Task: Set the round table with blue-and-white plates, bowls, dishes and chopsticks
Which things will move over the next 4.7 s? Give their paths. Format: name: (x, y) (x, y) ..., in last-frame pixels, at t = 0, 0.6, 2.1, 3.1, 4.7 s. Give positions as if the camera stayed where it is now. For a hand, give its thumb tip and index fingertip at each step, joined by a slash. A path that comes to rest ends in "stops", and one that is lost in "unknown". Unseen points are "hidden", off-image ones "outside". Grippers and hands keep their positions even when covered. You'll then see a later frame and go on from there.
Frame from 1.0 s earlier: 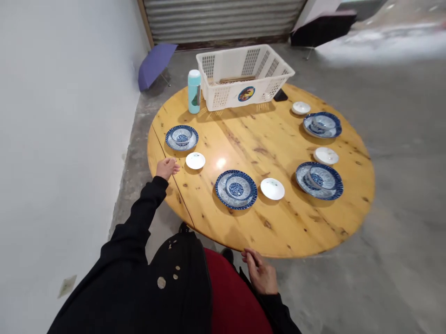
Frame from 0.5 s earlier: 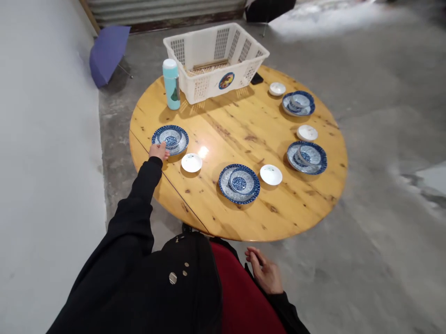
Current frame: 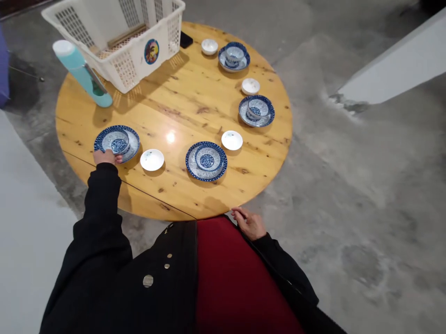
blue-and-white bowl: (116, 141) (202, 151) (219, 171) (314, 217) (254, 107)
left hand: (109, 148)/(113, 148) (188, 153)/(191, 155) (208, 164)/(208, 160) (321, 208)/(311, 214) (258, 101)/(247, 105)
right hand: (236, 213)/(230, 212) (226, 152)/(221, 154) (232, 172)/(227, 179) (338, 221)/(325, 226) (270, 92)/(265, 94)

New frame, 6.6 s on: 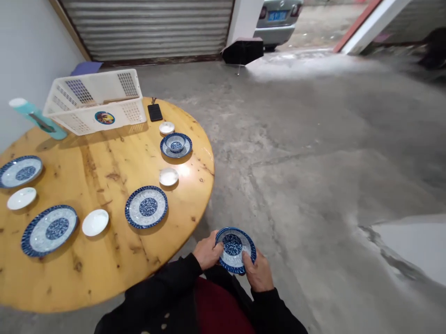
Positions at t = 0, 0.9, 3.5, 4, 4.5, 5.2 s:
blue-and-white bowl: (233, 249) (255, 181) (183, 126) (206, 116) (217, 114) (207, 82)
left hand: (220, 244)/(223, 238) (246, 185)/(246, 185) unknown
right hand: (244, 250)/(241, 250) (262, 178)/(258, 183) (188, 129)/(178, 132) (211, 118)/(201, 123) (222, 115)/(211, 121) (210, 84)/(204, 91)

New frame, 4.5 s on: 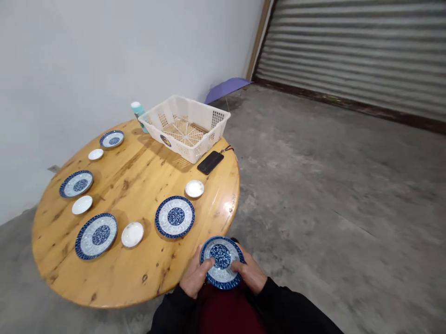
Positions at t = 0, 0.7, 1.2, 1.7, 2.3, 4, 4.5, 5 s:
blue-and-white bowl: (222, 261) (295, 196) (256, 146) (199, 114) (167, 124) (160, 131) (164, 132) (164, 132)
left hand: (214, 258)/(214, 243) (292, 192)/(282, 189) (255, 136)/(251, 142) (191, 109)/(197, 116) (166, 125)/(164, 129) (162, 129)/(162, 133) (163, 104)/(163, 109) (211, 226)/(210, 224)
right hand: (234, 269)/(222, 247) (305, 196)/(287, 192) (264, 147)/(255, 149) (207, 116)/(201, 115) (173, 124)/(170, 121) (166, 132)/(165, 132) (169, 108)/(170, 109) (235, 126)/(232, 128)

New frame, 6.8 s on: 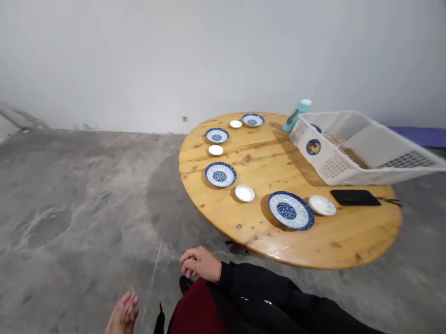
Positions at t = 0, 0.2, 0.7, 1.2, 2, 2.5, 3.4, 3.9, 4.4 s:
left hand: (120, 291)/(125, 288) (127, 240)/(132, 239) (121, 183)/(123, 188) (139, 150)/(142, 152) (175, 116)/(177, 123) (204, 108)/(203, 112) unknown
right hand: (186, 268)/(181, 266) (169, 249)/(166, 246) (145, 179)/(142, 178) (155, 152)/(153, 151) (174, 124)/(175, 125) (191, 121)/(191, 127) (201, 120)/(200, 125) (197, 125)/(198, 129) (180, 148)/(182, 151)

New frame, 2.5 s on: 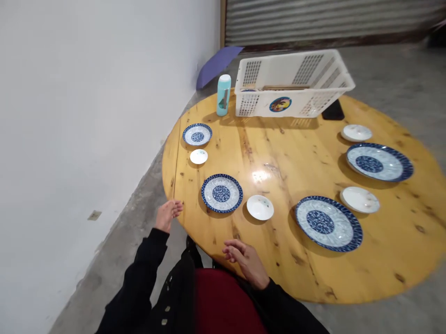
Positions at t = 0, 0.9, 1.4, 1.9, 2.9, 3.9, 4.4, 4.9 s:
blue-and-white plate: (197, 135) hidden hidden hidden (312, 204) (311, 209) (411, 299) outside
right hand: (226, 245)/(224, 246) (220, 219)/(221, 221) (229, 231)/(229, 230) (322, 311)/(311, 299) (386, 331)/(367, 318) (360, 231)/(361, 237) outside unknown

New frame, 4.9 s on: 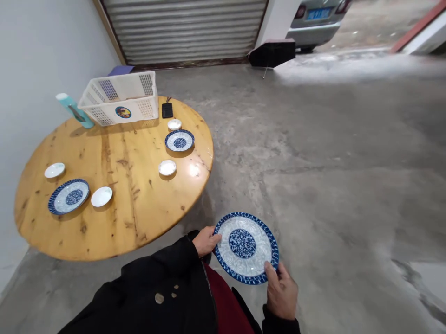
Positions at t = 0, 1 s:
blue-and-white plate: (245, 247) (218, 148)
left hand: (224, 237)/(221, 241) (203, 154)/(204, 158)

